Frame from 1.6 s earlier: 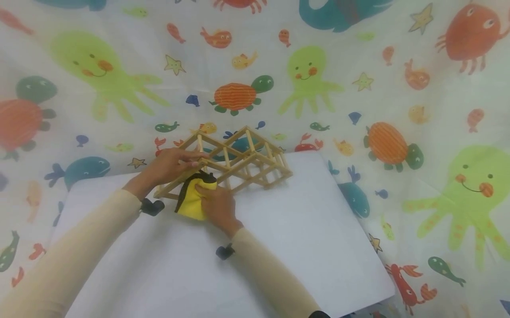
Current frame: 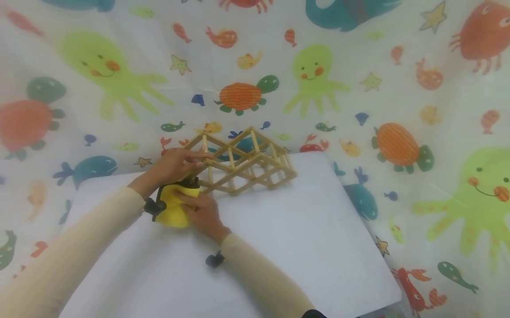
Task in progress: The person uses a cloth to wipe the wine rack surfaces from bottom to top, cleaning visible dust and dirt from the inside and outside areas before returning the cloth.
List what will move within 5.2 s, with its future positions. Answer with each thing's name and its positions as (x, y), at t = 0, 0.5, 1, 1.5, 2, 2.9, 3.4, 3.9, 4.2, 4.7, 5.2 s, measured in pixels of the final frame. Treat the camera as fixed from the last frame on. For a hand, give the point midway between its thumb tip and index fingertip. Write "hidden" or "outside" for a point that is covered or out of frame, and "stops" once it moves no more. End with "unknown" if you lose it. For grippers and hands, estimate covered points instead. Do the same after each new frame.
yellow cloth with black trim: (175, 204) (173, 207) (186, 213) (193, 215) (218, 199) (199, 216) (239, 182) (262, 155) (270, 159) (284, 161) (303, 179)
right hand: (173, 200) (169, 202) (180, 206) (192, 208) (216, 199) (197, 210) (230, 177) (258, 146) (268, 153) (280, 156) (301, 173)

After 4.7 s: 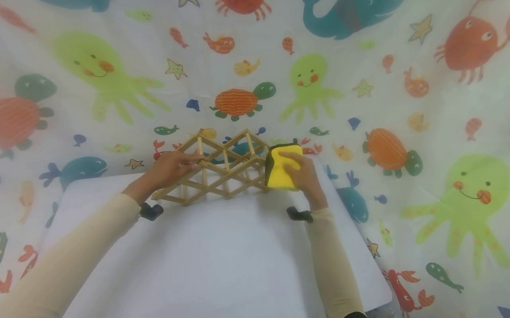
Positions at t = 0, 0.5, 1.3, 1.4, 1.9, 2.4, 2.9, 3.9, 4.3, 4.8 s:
yellow cloth with black trim: (283, 166) (300, 182) (282, 138) (277, 141) (278, 149) (277, 152) (257, 133) (258, 138) (256, 127) (269, 139)
right hand: (279, 161) (298, 176) (277, 136) (273, 138) (273, 146) (271, 150) (251, 133) (252, 131) (247, 121) (264, 141)

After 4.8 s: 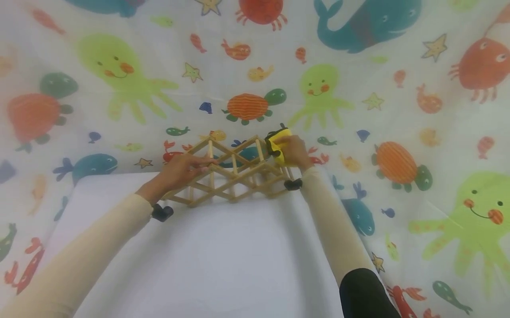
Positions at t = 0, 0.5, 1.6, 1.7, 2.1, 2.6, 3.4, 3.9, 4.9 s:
yellow cloth with black trim: (278, 145) (270, 139) (292, 161) (296, 162) (292, 157) (293, 162) (286, 137) (250, 130) (219, 137)
right hand: (273, 146) (264, 134) (289, 157) (293, 158) (291, 153) (287, 161) (279, 136) (244, 126) (217, 138)

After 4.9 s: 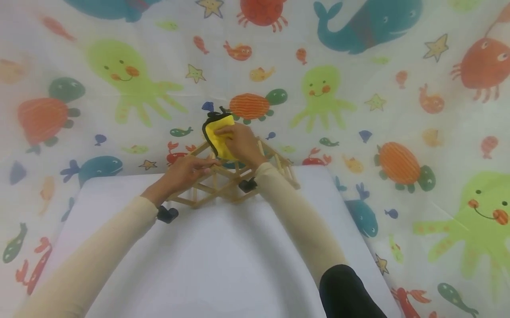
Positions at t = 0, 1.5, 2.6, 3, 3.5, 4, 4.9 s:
yellow cloth with black trim: (220, 136) (230, 154) (244, 139) (252, 144) (251, 144) (233, 157) (224, 136)
right hand: (218, 137) (227, 155) (244, 132) (251, 137) (245, 143) (227, 157) (220, 136)

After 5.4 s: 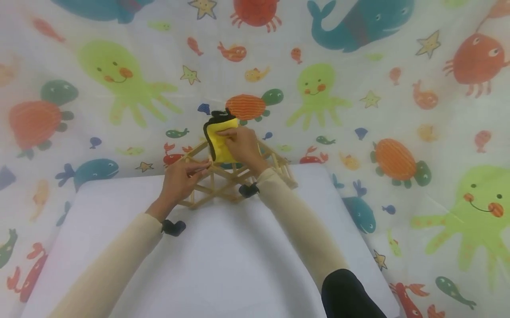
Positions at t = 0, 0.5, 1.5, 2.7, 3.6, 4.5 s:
yellow cloth with black trim: (221, 139) (218, 154) (185, 131) (188, 140) (179, 145) (173, 163)
left hand: (203, 167) (203, 170) (178, 183) (178, 187) (160, 198) (157, 197)
right hand: (216, 140) (212, 155) (180, 130) (187, 137) (177, 145) (173, 160)

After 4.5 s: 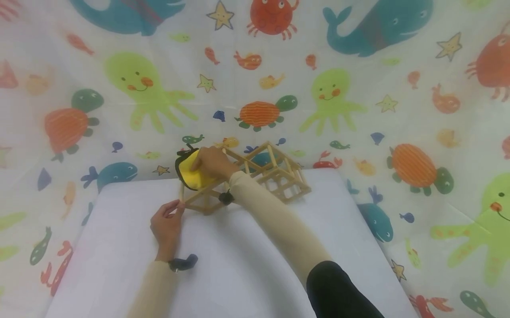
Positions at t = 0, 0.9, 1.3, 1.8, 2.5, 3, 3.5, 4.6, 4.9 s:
yellow cloth with black trim: (190, 169) (176, 168) (172, 179) (176, 182) (199, 140) (192, 155) (175, 168) (207, 166) (195, 143)
right hand: (190, 167) (173, 167) (172, 180) (172, 182) (194, 137) (189, 150) (172, 171) (203, 158) (192, 142)

